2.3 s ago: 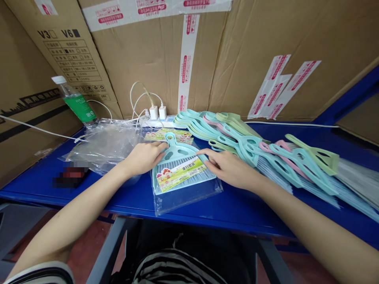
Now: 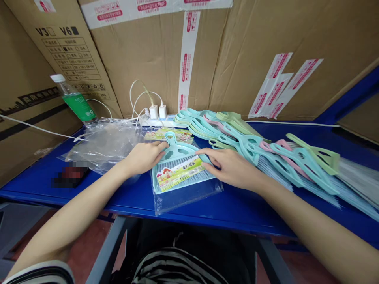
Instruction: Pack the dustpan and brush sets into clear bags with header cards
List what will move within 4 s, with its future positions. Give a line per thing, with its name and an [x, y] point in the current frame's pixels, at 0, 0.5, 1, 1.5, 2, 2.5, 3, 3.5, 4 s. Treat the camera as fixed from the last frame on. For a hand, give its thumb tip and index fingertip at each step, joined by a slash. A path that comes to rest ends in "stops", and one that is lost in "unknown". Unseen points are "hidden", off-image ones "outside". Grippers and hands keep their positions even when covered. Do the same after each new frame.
right hand: [203, 164]/[192, 158] [195, 183]/[189, 173] [197, 176]/[194, 176] [198, 172]/[198, 177] [198, 170]/[200, 177] [199, 170]/[199, 177] [200, 172]/[198, 176] stops

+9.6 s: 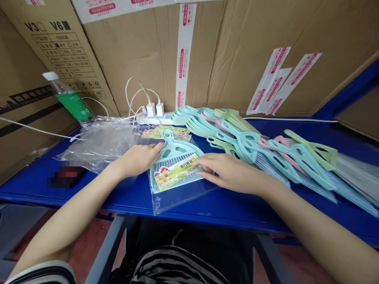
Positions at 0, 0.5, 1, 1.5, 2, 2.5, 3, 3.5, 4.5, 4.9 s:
right hand: [198, 171]/[196, 174] [199, 171]/[197, 175] [199, 172]/[190, 173] [201, 171]/[187, 168] [201, 172]/[188, 174] [199, 169]/[191, 175] [200, 176]/[190, 179] [199, 173]/[190, 177] [189, 184]/[184, 179] [187, 180]/[178, 164]

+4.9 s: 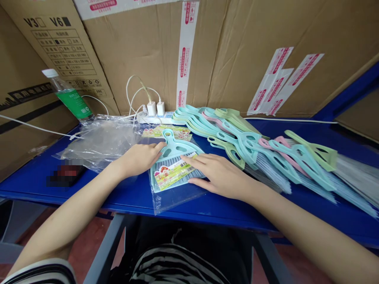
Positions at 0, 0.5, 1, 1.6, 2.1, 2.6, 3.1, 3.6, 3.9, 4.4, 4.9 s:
light blue dustpan and brush set in clear bag with header card: [179, 167] [180, 167] [179, 166] [179, 165] [182, 162] [183, 162] [184, 161] [183, 159] stops
left hand: [161, 153]/[162, 148] [161, 153]/[161, 149] [172, 203]/[166, 184] [159, 186]/[162, 186] [157, 180]/[160, 182] [154, 178]/[160, 182] [155, 195]/[163, 195] [158, 167]/[159, 173] [157, 166]/[160, 169] [155, 166]/[168, 173] [156, 166]/[177, 173]
right hand: [187, 179]/[179, 163] [187, 180]/[183, 168] [187, 180]/[191, 175] [194, 175]/[199, 174] [197, 180]/[203, 177] [209, 172]/[205, 177] [211, 200]/[206, 181] [208, 170]/[214, 180] [211, 169]/[211, 172] [210, 169]/[190, 170] [206, 172]/[184, 174]

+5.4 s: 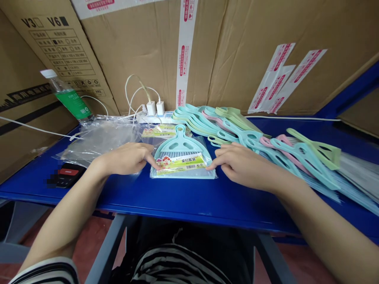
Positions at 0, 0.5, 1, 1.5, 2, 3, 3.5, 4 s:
left hand: [143, 159]/[162, 171] [147, 160]/[157, 171] [162, 167]/[180, 170] [161, 167]/[182, 170] [156, 165]/[170, 172] [160, 165]/[163, 172] [163, 171]/[171, 181] [154, 167]/[159, 179]
right hand: [221, 161]/[205, 172] [214, 165]/[212, 175] [196, 165]/[188, 167] [192, 172]/[190, 171] [197, 168]/[206, 175] [203, 164]/[200, 170] [204, 169]/[183, 170] [208, 165]/[197, 170]

